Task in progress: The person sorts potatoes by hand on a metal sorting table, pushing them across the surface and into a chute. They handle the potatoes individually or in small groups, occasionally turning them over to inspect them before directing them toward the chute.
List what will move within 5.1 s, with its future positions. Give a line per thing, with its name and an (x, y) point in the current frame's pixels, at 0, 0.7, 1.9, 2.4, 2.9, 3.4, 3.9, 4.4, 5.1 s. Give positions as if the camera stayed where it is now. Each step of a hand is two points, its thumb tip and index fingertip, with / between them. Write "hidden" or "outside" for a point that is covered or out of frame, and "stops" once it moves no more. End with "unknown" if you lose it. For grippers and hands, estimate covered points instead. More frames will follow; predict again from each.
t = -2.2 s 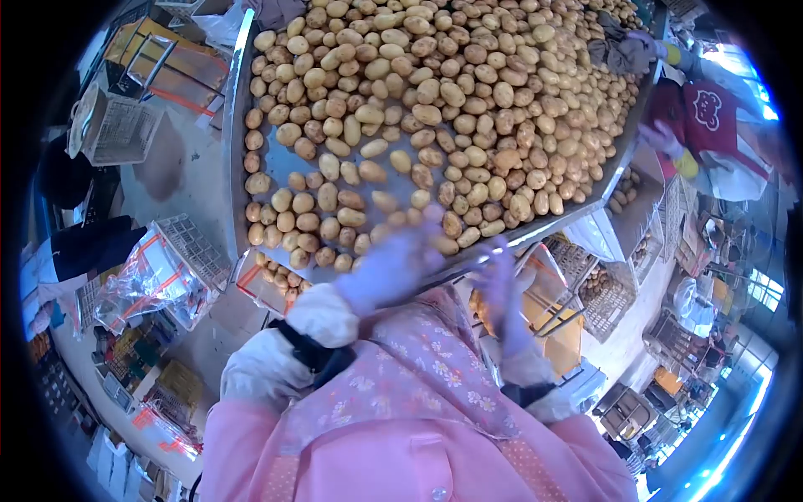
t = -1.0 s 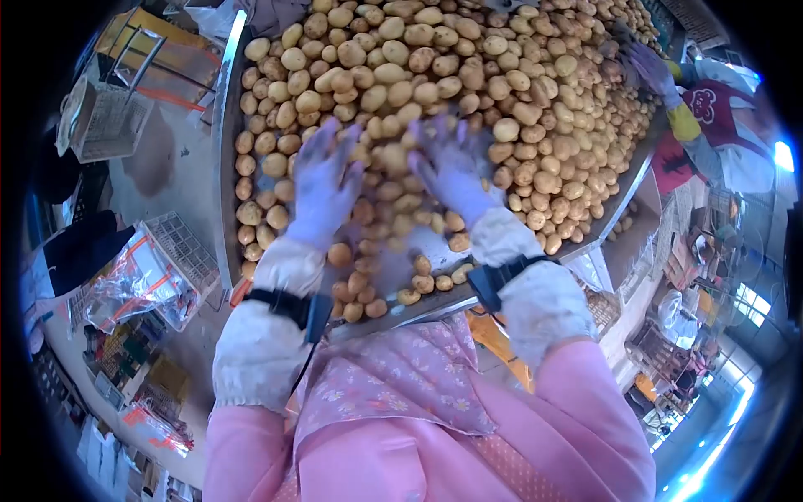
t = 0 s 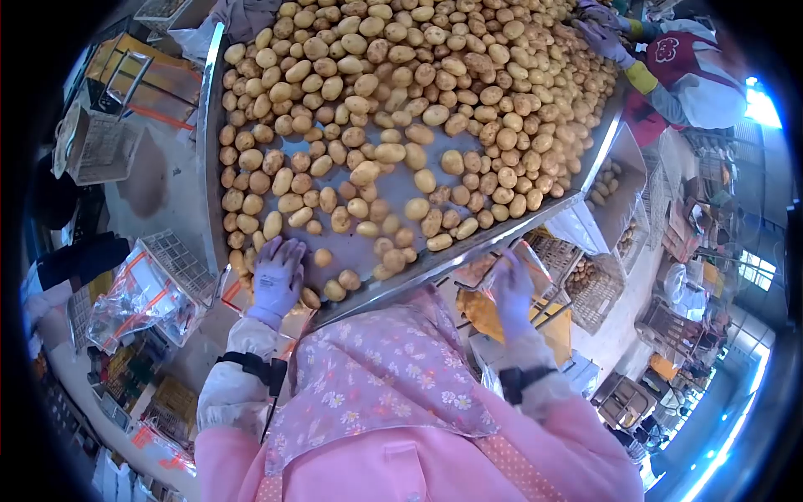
left hand: (305, 268)/(306, 244) (312, 272)/(315, 243) (366, 266)/(372, 245) (433, 269)/(442, 239) (353, 261)/(354, 233) (307, 161)/(307, 134) (316, 193)/(315, 173) (386, 238)/(384, 213) (332, 247)/(338, 234)
right hand: (496, 267)/(500, 250) (548, 249)/(558, 244) (433, 239)/(439, 232) (513, 272)/(503, 257) (451, 197)/(473, 172) (367, 102)/(380, 70) (330, 130)/(322, 118) (409, 214)/(401, 202) (408, 238)/(397, 224)

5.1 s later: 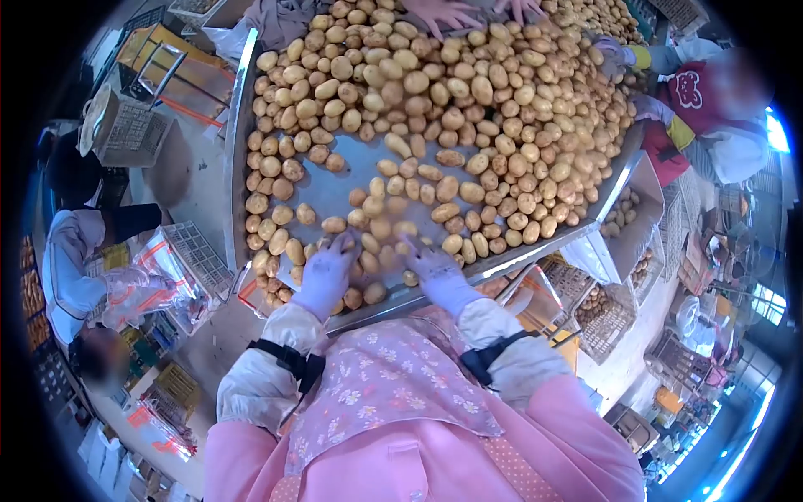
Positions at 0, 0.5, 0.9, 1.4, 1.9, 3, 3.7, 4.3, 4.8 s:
left hand: (348, 259)/(355, 247) (325, 233)/(324, 216) (453, 316)/(472, 286) (339, 295)/(345, 277) (331, 193)/(337, 166) (275, 157)/(267, 136) (299, 287)/(300, 269) (318, 210)/(320, 179) (354, 236)/(359, 214)
right hand: (422, 257)/(413, 242) (390, 222)/(392, 204) (529, 311)/(529, 301) (398, 225)/(394, 214) (408, 237)/(400, 221) (334, 174)/(337, 131) (439, 209)/(442, 177) (370, 282)/(362, 276) (394, 230)/(394, 216)

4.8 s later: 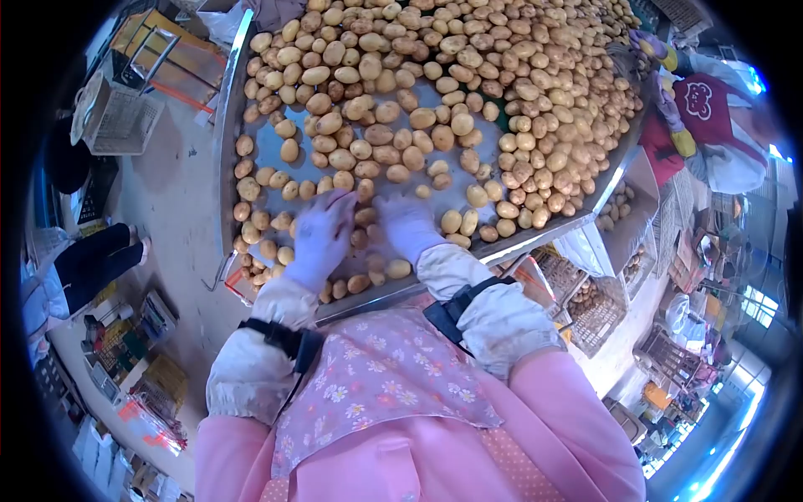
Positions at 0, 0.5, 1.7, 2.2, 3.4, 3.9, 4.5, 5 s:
metal bag stand with orange-striped mesh sack: hidden hidden hidden hidden hidden (248, 377) (248, 377) (270, 390)
left hand: (346, 220)/(351, 197) (320, 183)/(320, 155) (307, 223)/(306, 206) (331, 271)/(347, 252) (321, 168)/(322, 149) (271, 225)/(276, 218) (332, 326)/(335, 306) (304, 415)/(312, 407)
right hand: (387, 215)/(387, 201) (434, 215)/(443, 199) (378, 189)/(373, 160) (495, 291)/(497, 277) (352, 122)/(345, 98) (346, 125)/(337, 115) (523, 298)/(522, 281) (376, 233)/(380, 196)

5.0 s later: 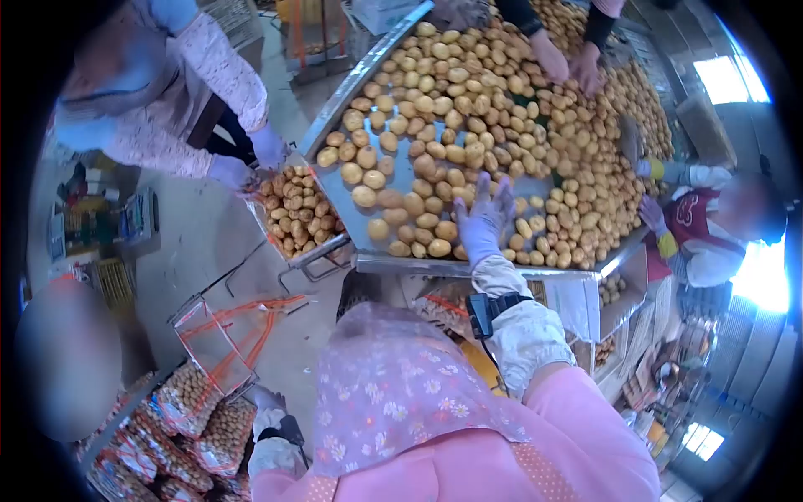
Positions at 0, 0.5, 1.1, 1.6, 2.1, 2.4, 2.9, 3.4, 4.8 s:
metal bag stand with orange-striped mesh sack: (226, 339) (228, 336) (276, 286) (308, 237) (305, 226) (307, 196) stops
round yellow-brown potato: hidden hidden hidden hidden hidden hidden (449, 175) (469, 191) hidden
left hand: (250, 382)/(260, 378) (240, 376)/(242, 371) (312, 328)/(317, 321) (344, 282)/(348, 280) (348, 280)/(353, 277) (326, 225)/(338, 224) (436, 161)/(438, 161) (460, 170)/(461, 176) (392, 241)/(403, 227)
right hand: (455, 207)/(474, 179) (358, 248)/(351, 220) (362, 248)/(359, 229) (364, 246)/(360, 231) (361, 174)/(371, 151) (360, 170)/(376, 152) (449, 181)/(451, 159) (471, 189)/(465, 177) (415, 216)/(422, 189)

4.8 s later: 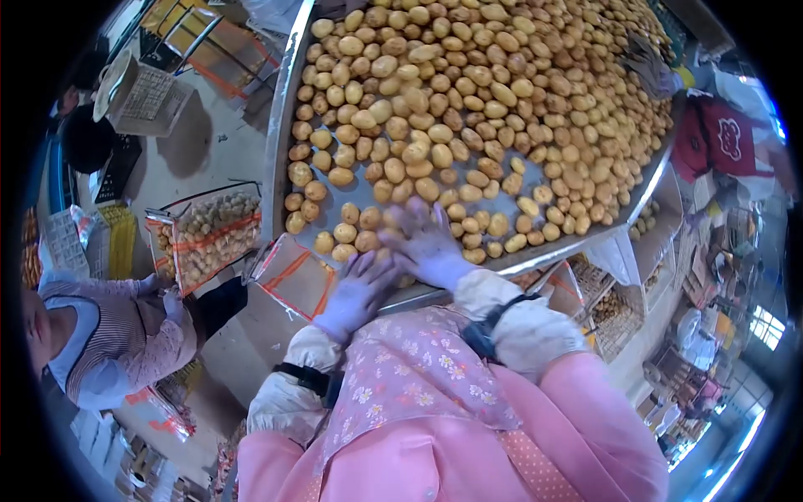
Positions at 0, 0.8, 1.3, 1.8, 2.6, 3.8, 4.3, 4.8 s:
left hand: (388, 291)/(394, 272) (412, 272)/(425, 249) (389, 167)/(396, 145) (330, 189)/(330, 177) (393, 229)/(400, 201) (439, 262)/(454, 236) (426, 213)/(438, 197) (437, 210)/(450, 195)
right hand: (404, 246)/(400, 214) (495, 199)/(506, 173) (438, 118)/(451, 88) (406, 175)/(395, 165) (476, 205)/(491, 176) (471, 247)/(468, 237) (456, 190)/(446, 174) (464, 201)/(455, 183)

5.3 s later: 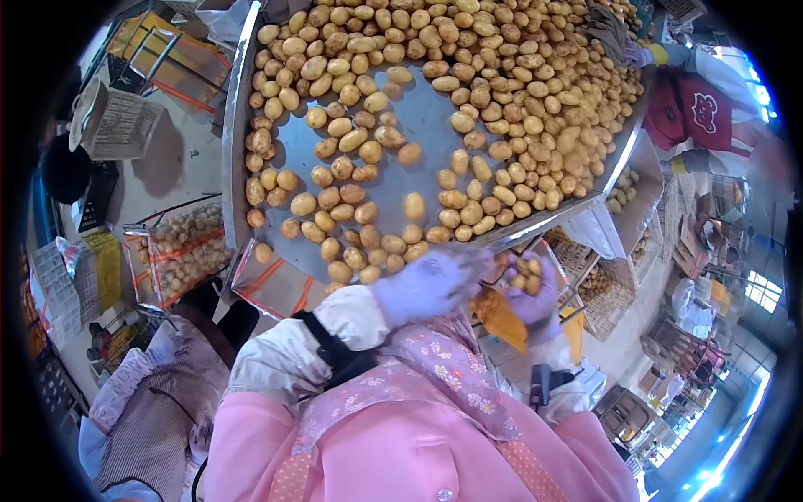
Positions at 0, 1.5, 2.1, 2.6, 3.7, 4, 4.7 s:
left hand: (466, 290)/(484, 265) (325, 128)/(321, 113) (327, 166)/(318, 145) (390, 174)/(392, 150) (378, 223)/(383, 192) (327, 243)/(329, 220) (338, 158)/(343, 140)
right hand: (544, 261)/(528, 255) (387, 95)/(383, 76) (408, 173)/(399, 158) (551, 277)/(563, 262) (431, 179)/(435, 149) (482, 166)/(485, 137) (422, 119)/(417, 119)

